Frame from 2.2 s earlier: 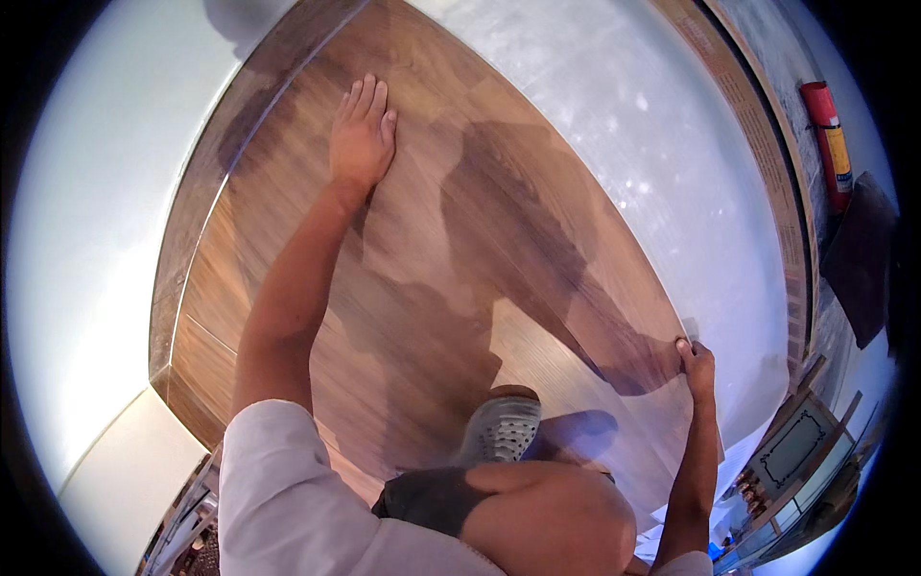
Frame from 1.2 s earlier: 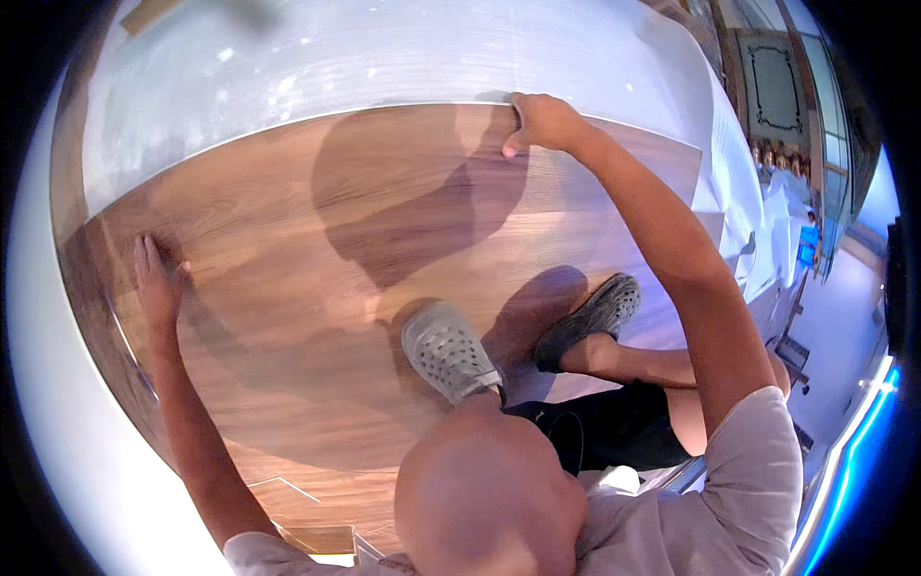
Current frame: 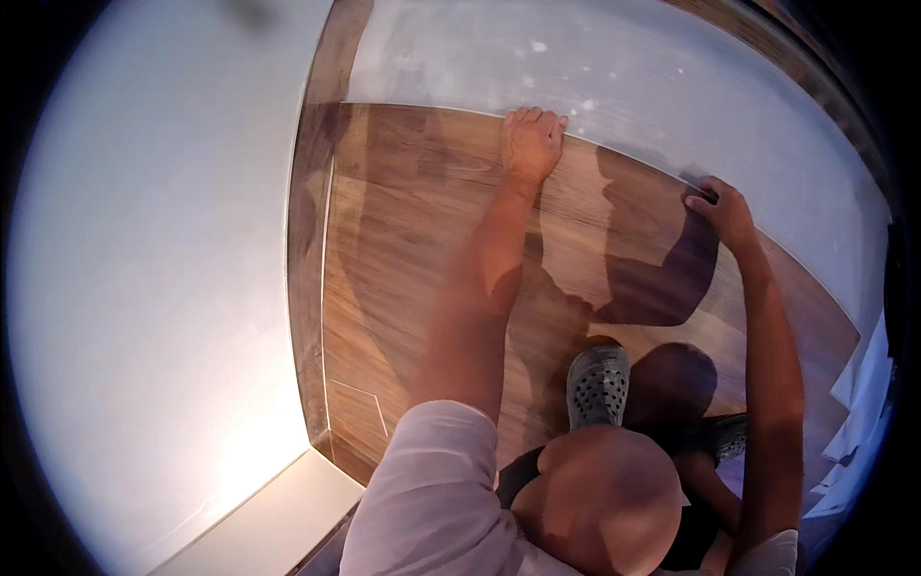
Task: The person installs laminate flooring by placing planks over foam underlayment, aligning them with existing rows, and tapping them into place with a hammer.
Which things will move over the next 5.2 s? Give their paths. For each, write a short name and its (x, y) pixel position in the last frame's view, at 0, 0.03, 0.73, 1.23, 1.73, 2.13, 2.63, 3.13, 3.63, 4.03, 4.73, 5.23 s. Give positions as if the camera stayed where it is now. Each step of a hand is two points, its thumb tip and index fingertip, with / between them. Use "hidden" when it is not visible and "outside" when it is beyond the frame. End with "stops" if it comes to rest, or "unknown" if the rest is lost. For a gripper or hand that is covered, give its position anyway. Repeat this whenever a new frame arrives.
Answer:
claw hammer: (797, 480) (797, 480) (797, 480) (797, 480) (788, 496) (771, 464) (776, 444) (708, 109) (527, 76) (535, 65) (735, 302) (725, 345)
left hand: (565, 120)/(553, 123) (564, 120)/(554, 123) (519, 119)/(512, 119) (523, 172)/(514, 123) (534, 176)/(528, 127) (540, 176)/(540, 124) (560, 187)/(572, 130) (569, 187)/(580, 134) (577, 187)/(583, 135) (580, 190)/(584, 139) (589, 175)/(581, 140) (412, 116)/(416, 103)
right hand: (696, 198)/(704, 191) (693, 196)/(702, 189) (764, 243)/(767, 235) (780, 458)/(787, 465) (776, 480)/(784, 481) (776, 468)/(779, 472) (778, 438)/(788, 430) (726, 123)/(727, 101) (552, 80)/(561, 71) (554, 78)/(566, 72) (740, 285)/(749, 267) (721, 359)/(735, 330)

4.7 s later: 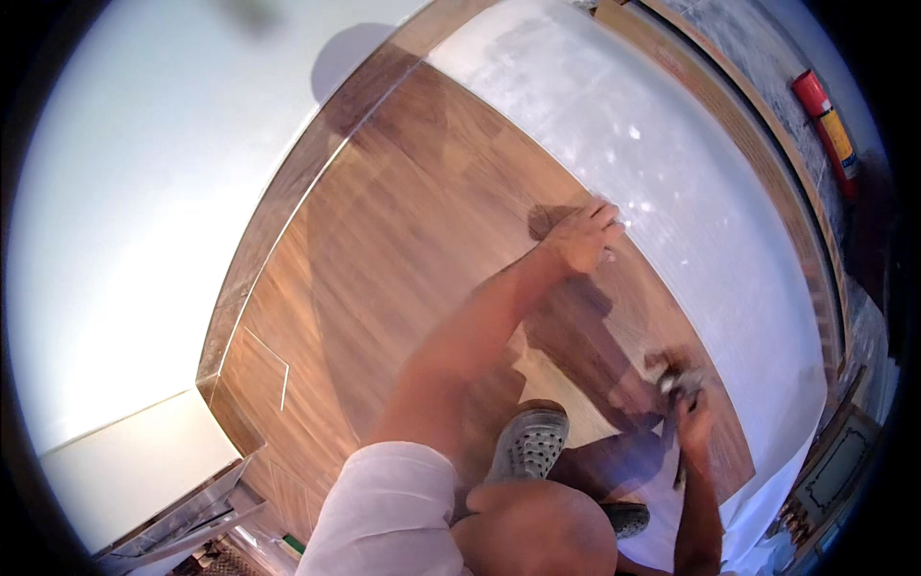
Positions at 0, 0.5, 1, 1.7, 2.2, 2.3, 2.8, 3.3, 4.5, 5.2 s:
claw hammer: (685, 410) (653, 441) (650, 445) (682, 430) (690, 463) (682, 467) (680, 497) (680, 497) (732, 195) (476, 47)
left hand: (612, 259)/(622, 227) (482, 112)/(491, 103) (440, 100)/(452, 75) (440, 197)/(425, 161) (542, 248)/(542, 210) (590, 257)/(596, 221) (623, 263)/(635, 242) (593, 287)/(615, 253) (504, 153)/(519, 112) (503, 157)/(518, 111)
right hand: (680, 397)/(692, 386) (635, 450)/(656, 430) (638, 460)/(655, 445) (675, 446)/(685, 437) (677, 463)/(685, 468) (669, 470)/(674, 479) (725, 438)/(732, 437) (709, 421)/(721, 412) (741, 235)/(750, 223) (503, 67)/(509, 56)

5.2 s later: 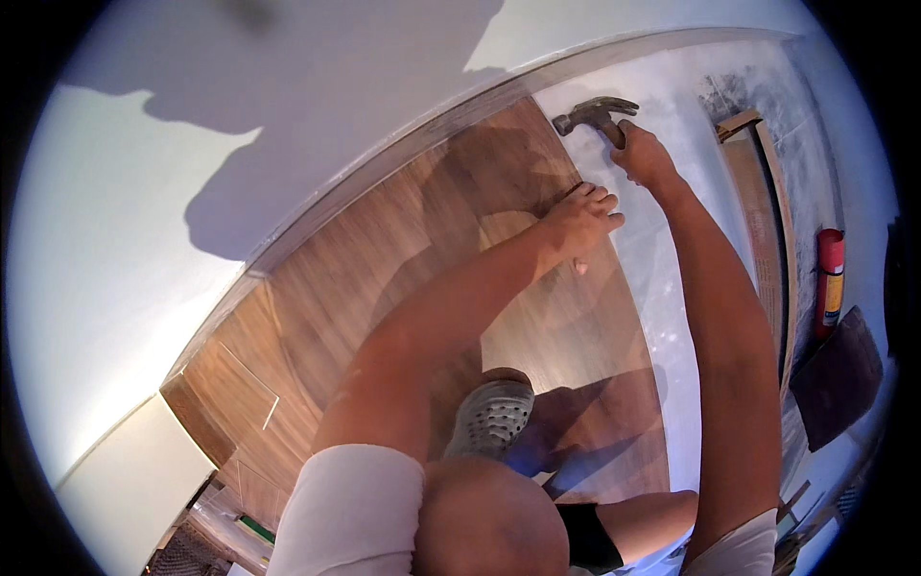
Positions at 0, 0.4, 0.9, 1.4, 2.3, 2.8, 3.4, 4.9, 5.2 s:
claw hammer: (612, 131) (641, 193) (605, 453) (590, 446) (633, 561) outside outside stops
left hand: (580, 262)/(615, 223) (572, 259)/(594, 218) (575, 277)/(599, 248) (628, 339)/(643, 311) (640, 491)/(636, 475) outside outside unknown
right hand: (615, 152)/(622, 139) (628, 209)/(640, 198) (584, 435)/(594, 433) (574, 430)/(578, 429) (632, 543)/(623, 541) outside outside outside outside

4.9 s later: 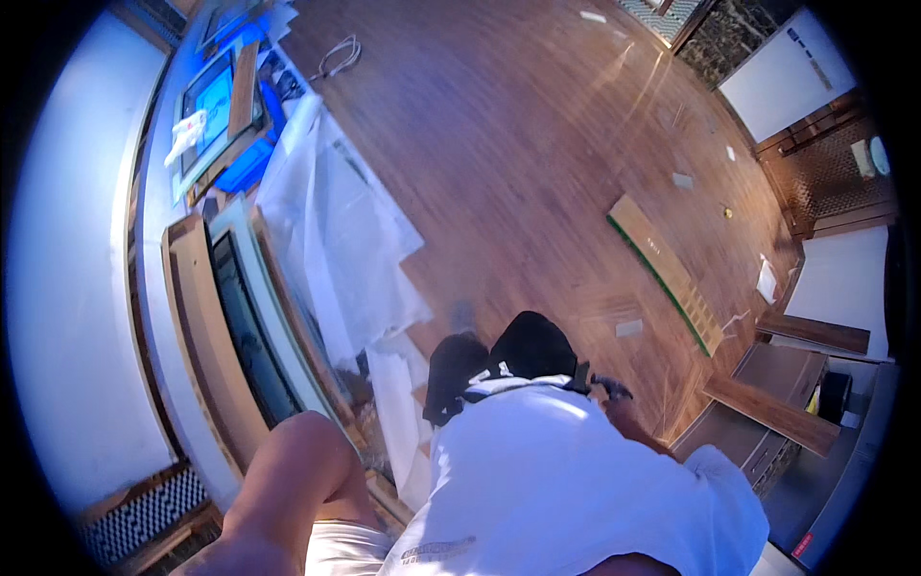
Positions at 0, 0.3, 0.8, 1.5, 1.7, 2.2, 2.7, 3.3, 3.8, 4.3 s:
claw hammer: (610, 390) (606, 358) (639, 220) (652, 195) (637, 194) (585, 97) (523, 66) (548, 137) (497, 107) (433, 97)
left hand: outside/(173, 548) (147, 233)/(152, 176) (311, 23)/(317, 16) (389, 45)/(388, 51) (369, 65)/(370, 72) (377, 168)/(378, 174) (613, 274)/(615, 275) (643, 334)/(638, 342) (665, 214)/(665, 219) (607, 221)/(605, 227)
right hand: (606, 388)/(611, 386) (594, 355)/(599, 346) (631, 218)/(636, 217) (643, 193)/(647, 195) (623, 195)/(630, 196) (576, 105)/(580, 102) (514, 78)/(521, 74) (551, 139)/(554, 134) (497, 119)/(499, 112) (430, 108)/(432, 105)

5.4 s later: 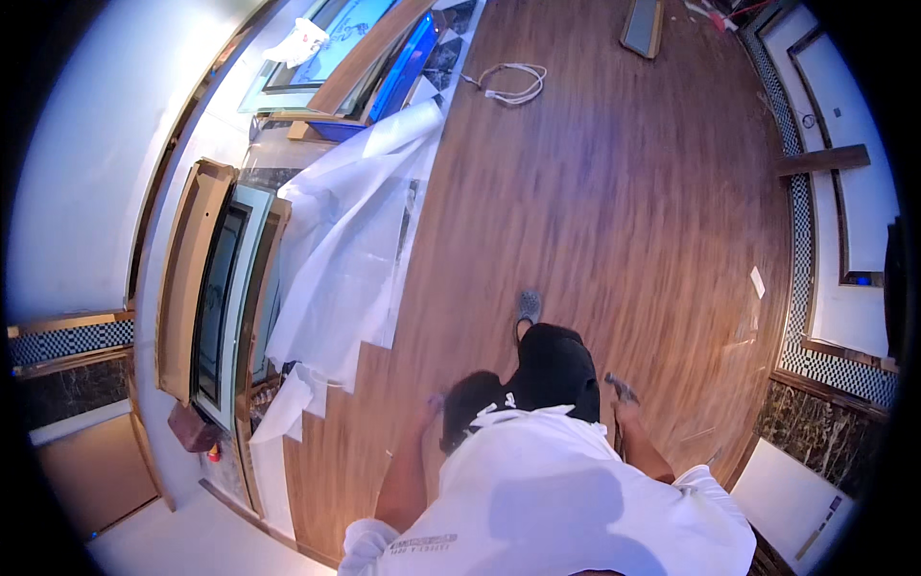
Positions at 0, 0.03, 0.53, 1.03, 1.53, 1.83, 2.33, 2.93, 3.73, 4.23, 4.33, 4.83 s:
claw hammer: (622, 400) (618, 392) (639, 290) (653, 157) (626, 39) (582, 26) (561, 42) (622, 49) hidden hidden hidden hidden
laminate plank with grey underside: (642, 24) (642, 24) (642, 24) (642, 24) (642, 24) (642, 24) (642, 24) (642, 24) (634, 41) stops
left hand: (431, 403)/(433, 403) (433, 394)/(433, 394) (428, 344)/(431, 349) (561, 128)/(556, 130) (631, 56)/(627, 58) (595, 39)/(591, 40) (572, 46)/(566, 52) (606, 59)/(605, 68) (612, 64)/(613, 71) stops
right hand: (610, 403)/(616, 401) (609, 391)/(615, 390) (628, 280)/(632, 282) (644, 152)/(647, 159) (620, 28)/(621, 37) (630, 48)/(628, 53) (699, 106)/(698, 106) (651, 77)/(651, 80) (640, 77)/(644, 83) stops

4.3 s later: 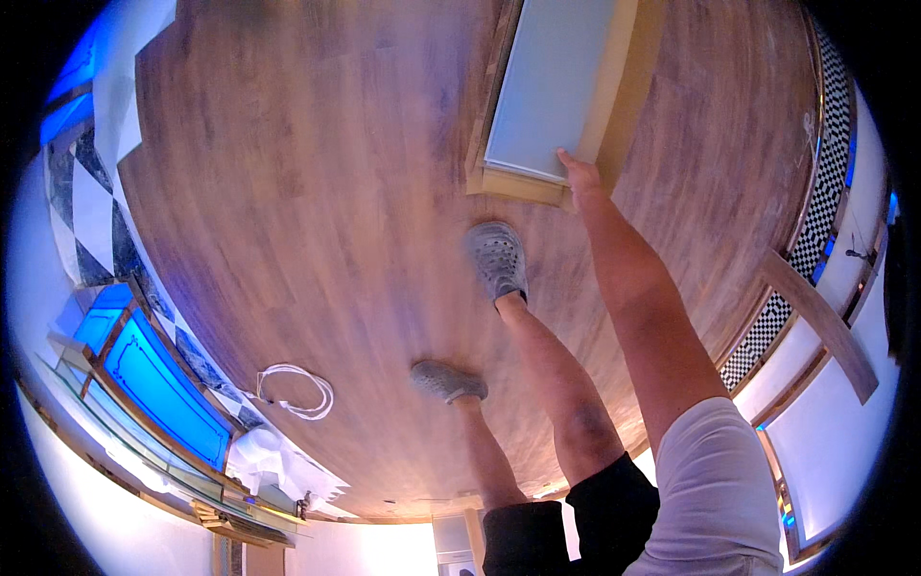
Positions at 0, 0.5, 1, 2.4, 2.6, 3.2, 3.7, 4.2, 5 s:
claw hammer: hidden hidden hidden (419, 550) (438, 561) (499, 568) (534, 546) (497, 563) (494, 568)
laminate plank with grey underside: (548, 72) (544, 79) (530, 84) hidden hidden hidden hidden outside outside
left hand: (437, 346)/(442, 340) (444, 332)/(449, 327) (438, 392)/(441, 389) (465, 561)/(455, 549) (468, 564)/(472, 557) (525, 565)/(533, 561) (562, 543)/(569, 542) (514, 564)/(514, 559) (500, 571)/(502, 570)
right hand: (556, 149)/(567, 159) (549, 149)/(569, 163) (536, 157)/(541, 166) unknown

